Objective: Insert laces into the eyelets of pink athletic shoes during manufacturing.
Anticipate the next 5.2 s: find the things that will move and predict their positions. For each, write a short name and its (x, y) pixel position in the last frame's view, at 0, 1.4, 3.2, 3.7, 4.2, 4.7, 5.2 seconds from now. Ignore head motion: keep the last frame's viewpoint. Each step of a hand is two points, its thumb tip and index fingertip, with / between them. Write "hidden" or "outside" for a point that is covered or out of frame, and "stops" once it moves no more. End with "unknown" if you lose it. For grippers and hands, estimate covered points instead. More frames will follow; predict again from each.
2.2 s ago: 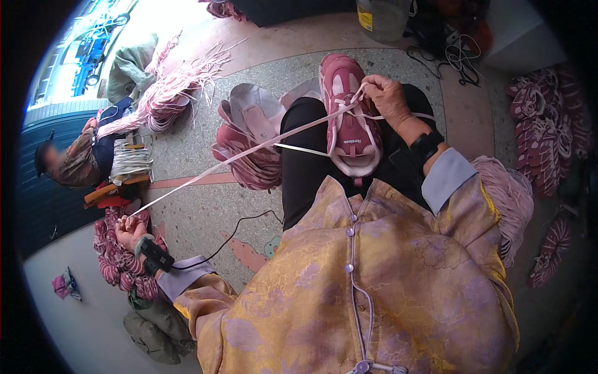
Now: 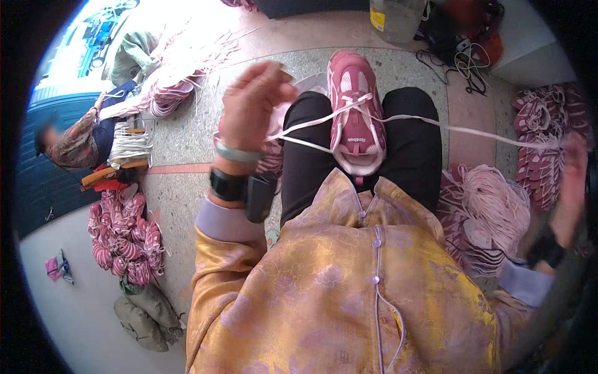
light pink shoelace: (358, 105) (353, 104) (344, 98) (353, 102) (353, 111) stops
left hand: (272, 71)/(280, 65) (389, 149)/(398, 120) (390, 170)/(389, 176) (397, 190)/(399, 189) (238, 131)/(240, 143) (309, 119)/(313, 103) (238, 148)/(238, 146)
right hand: (582, 148)/(577, 138) (452, 95)/(445, 97) (376, 92)/(377, 96) (359, 135)/(356, 124) (488, 168)/(490, 166) (401, 126)/(395, 108) (503, 158)/(502, 153)

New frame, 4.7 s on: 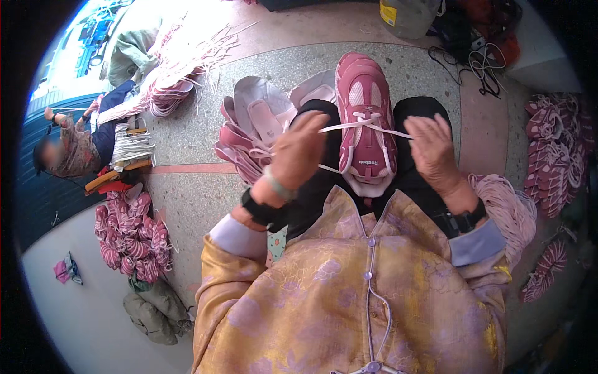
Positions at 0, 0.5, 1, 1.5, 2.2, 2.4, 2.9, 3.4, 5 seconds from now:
left hand: (317, 133)/(322, 116) (241, 160)/(241, 157) (119, 199)/(120, 197) (123, 159)/(126, 159) (339, 153)/(341, 144) (335, 120)/(335, 108) (302, 114)/(296, 116) (238, 104)/(250, 112) (347, 110)/(342, 112)
right hand: (417, 143)/(411, 123) (517, 175)/(516, 169) unknown

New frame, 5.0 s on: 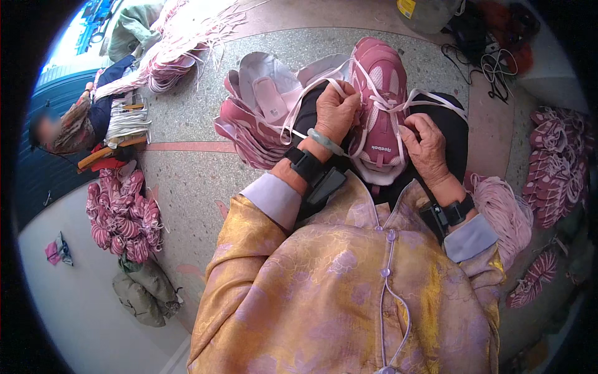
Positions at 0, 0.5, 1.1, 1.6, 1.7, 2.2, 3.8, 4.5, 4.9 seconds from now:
light pink shoelace: (384, 106) (382, 104) (375, 95) (371, 92) (374, 91) (395, 110) (382, 111) (400, 102) (399, 101)
left hand: (360, 94)/(355, 95) (369, 98)/(357, 97) (367, 118)/(364, 102) (364, 111)/(369, 100) (368, 112)/(373, 99) (371, 118)/(373, 106) (359, 107)/(363, 103) (391, 112)/(396, 103) (387, 117)/(393, 104)
right hand: (403, 128)/(409, 123) (403, 127)/(408, 123) (374, 113)/(375, 107) (371, 108)/(372, 107) (374, 111)/(375, 111) (512, 238)/(517, 239) (459, 180)/(458, 183) (391, 135)/(403, 99) (399, 127)/(400, 104)

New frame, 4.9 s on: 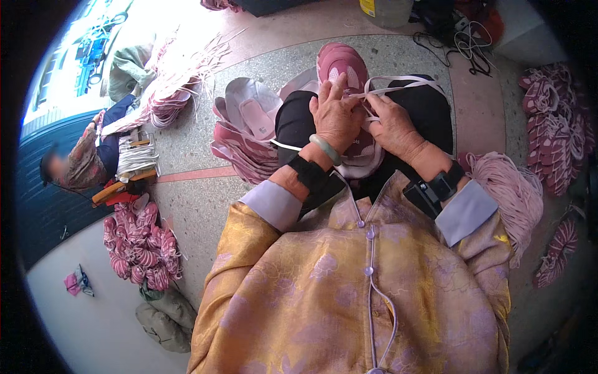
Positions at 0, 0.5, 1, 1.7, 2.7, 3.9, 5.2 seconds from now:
light pink shoelace: (366, 95) (367, 95) (353, 104) (351, 105) (353, 104) (343, 107) (356, 101)
left hand: (359, 113)/(363, 100) (362, 108)/(359, 98) (198, 185)/(197, 181) (329, 116)/(326, 104) (317, 133)/(312, 133) (130, 191)/(129, 194) (318, 98)/(317, 104)
right hand: (372, 120)/(368, 98) (369, 118)/(368, 101) (373, 129)/(389, 109) (374, 89)/(374, 87) (367, 100)/(375, 98) (581, 171)/(580, 169) (382, 92)/(380, 94)

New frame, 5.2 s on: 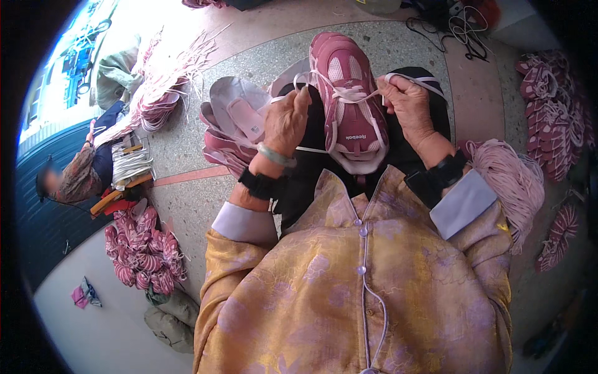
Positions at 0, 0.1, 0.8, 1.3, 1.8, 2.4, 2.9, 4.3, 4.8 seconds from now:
light pink shoelace: (349, 95) (348, 95) (351, 95) (351, 94) (351, 94) (351, 92) (334, 88) (352, 89) (352, 92)
left hand: (309, 94)/(308, 101) (307, 97)/(310, 108) (324, 104)/(327, 103) (325, 101)/(323, 100) (332, 100)/(329, 98) (345, 107)/(321, 92) (336, 115)/(330, 100) (364, 108)/(362, 104) (350, 119)/(346, 114)
right hand: (377, 84)/(374, 86) (377, 83)/(375, 84) (375, 92)/(376, 94) (365, 98)/(381, 93) (380, 129)/(390, 114) (377, 121)/(387, 112) (340, 105)/(343, 103) (374, 117)/(373, 99) (370, 121)/(383, 90)

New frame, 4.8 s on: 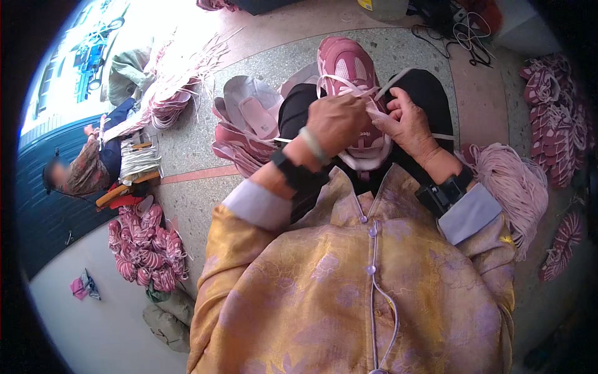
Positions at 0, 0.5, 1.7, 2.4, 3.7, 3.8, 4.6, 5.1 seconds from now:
light pink shoelace: (360, 93) (357, 104) (358, 101) (353, 102) (358, 106) (356, 107) (359, 97) (355, 102)
left hand: (358, 118)/(354, 113) (212, 228)/(211, 229) (332, 114)/(336, 109) (320, 95)/(319, 91) (299, 154)/(301, 152) (288, 161)/(290, 159) (125, 175)/(125, 177) (290, 134)/(292, 150)
right hand: (376, 120)/(390, 92) (376, 105)/(390, 80) (389, 117)/(388, 104) (402, 125)/(405, 126) (493, 174)/(493, 181) (493, 172)/(493, 179) unknown

